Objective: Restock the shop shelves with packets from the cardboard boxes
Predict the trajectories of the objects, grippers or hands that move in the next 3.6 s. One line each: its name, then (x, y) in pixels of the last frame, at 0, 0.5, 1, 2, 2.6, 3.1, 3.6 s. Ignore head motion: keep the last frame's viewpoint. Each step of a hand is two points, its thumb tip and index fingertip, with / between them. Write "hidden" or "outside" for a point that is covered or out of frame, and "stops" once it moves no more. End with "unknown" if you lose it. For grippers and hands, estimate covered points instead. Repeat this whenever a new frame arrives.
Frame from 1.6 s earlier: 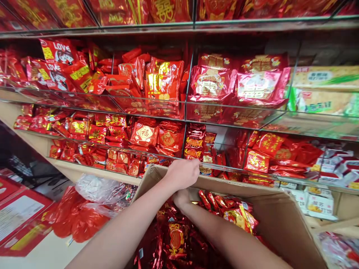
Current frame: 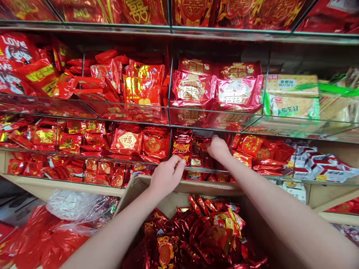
red foil packet with gold heart: (206, 146) (201, 144) (197, 143) hidden (197, 144) stops
red foil packet with gold heart: hidden hidden hidden hidden hidden (164, 214) (197, 186)
left hand: (184, 162)/(182, 169) (184, 166)/(183, 171) (186, 168)/(184, 174) (186, 168)/(185, 171) (186, 172)/(186, 173) (183, 165)/(185, 171) (188, 167)/(186, 177)

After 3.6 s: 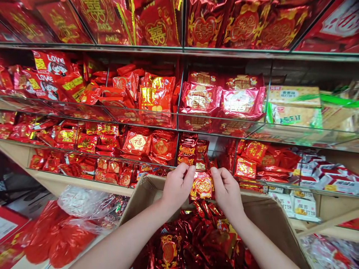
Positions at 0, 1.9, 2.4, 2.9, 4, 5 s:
red foil packet with gold heart: (202, 185) (203, 145) (203, 146) stops
red foil packet with gold heart: (169, 250) (169, 250) (169, 250) (169, 250) (202, 184) (213, 157)
left hand: (194, 169)/(192, 178) (192, 169)/(192, 173) (192, 170)/(192, 173) (194, 171)/(194, 173) (193, 167)/(195, 171) (186, 162)/(187, 164)
right hand: (212, 172)/(215, 184) (198, 150)/(209, 143) (197, 150)/(211, 142) (192, 221)/(190, 224) (208, 172)/(213, 183) (215, 154)/(219, 155)

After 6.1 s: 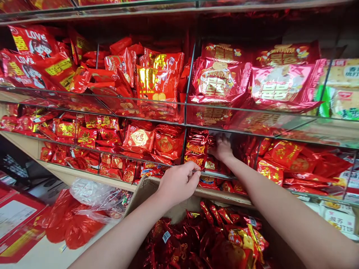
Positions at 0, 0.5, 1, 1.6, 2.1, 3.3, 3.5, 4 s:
red foil packet with gold heart: hidden hidden hidden (214, 187) (219, 199) (220, 201) (223, 201) (241, 203)
left hand: (197, 173)/(199, 173) (198, 172)/(199, 172) (198, 175)/(198, 174) (199, 174)/(204, 174) (212, 182)/(211, 190) (203, 178)/(205, 180) (204, 176)/(205, 181) (202, 175)/(210, 181)
right hand: (208, 151)/(217, 135) (212, 151)/(215, 149) outside/(147, 258) (223, 194)/(228, 188) (236, 191)/(231, 193) (246, 188)/(245, 204) (252, 188)/(247, 204) (267, 212)/(261, 218)

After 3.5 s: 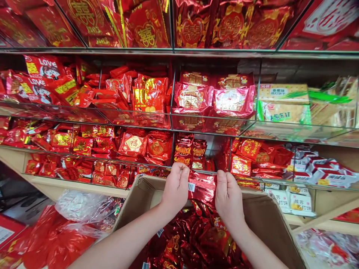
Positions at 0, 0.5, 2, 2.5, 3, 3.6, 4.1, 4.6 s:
red foil packet with gold heart: (202, 187) (213, 185) (205, 153) (201, 149) stops
right hand: (220, 174)/(219, 186) (227, 187)/(225, 192) (204, 149)/(210, 146) (198, 162)/(206, 152) (197, 158)/(208, 148) (192, 163)/(189, 164) unknown

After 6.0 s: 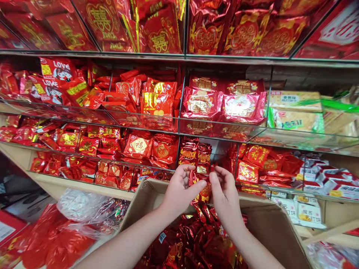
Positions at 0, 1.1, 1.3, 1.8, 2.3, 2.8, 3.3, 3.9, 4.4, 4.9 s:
red foil packet with gold heart: (201, 187) (209, 193) (207, 193) (207, 159) (206, 153) (206, 152) (204, 156) stops
red foil packet with gold heart: (163, 239) (163, 239) (163, 239) (163, 239) (163, 239) (163, 239) (163, 239) (160, 243) (187, 174) (190, 177)
left hand: (204, 182)/(196, 170) (193, 172)/(194, 183) (193, 170)/(194, 181) (188, 167)/(188, 170) (190, 171)/(190, 173) (191, 173)/(191, 175) (192, 174)/(191, 176) (188, 170)/(188, 173) (179, 162)/(182, 171) (180, 161)/(184, 167)
right hand: (214, 177)/(216, 169) (227, 177)/(227, 191) (215, 184)/(212, 183) (209, 161)/(210, 155) (201, 161)/(208, 152) (201, 161)/(215, 146) (171, 247)/(170, 240) (162, 255)/(159, 244) (193, 166)/(196, 170) (201, 163)/(201, 172)

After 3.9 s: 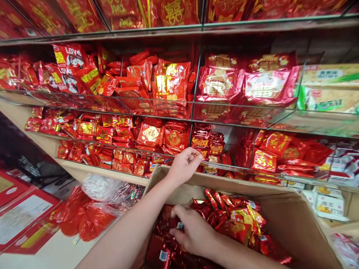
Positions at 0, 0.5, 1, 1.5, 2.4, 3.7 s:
red foil packet with gold heart: (175, 220) (201, 159) (203, 162) (201, 166) (209, 163) (235, 147)
left hand: (201, 155)/(201, 158) (193, 147)/(194, 156) (193, 146)/(197, 152) (190, 147)/(190, 157) (197, 150)/(193, 163) (199, 150)/(197, 145)
right hand: (177, 230)/(174, 221) (207, 151)/(209, 156) (215, 148)/(214, 157) (215, 151)/(215, 163) (226, 150)/(224, 162) (232, 146)/(239, 145)

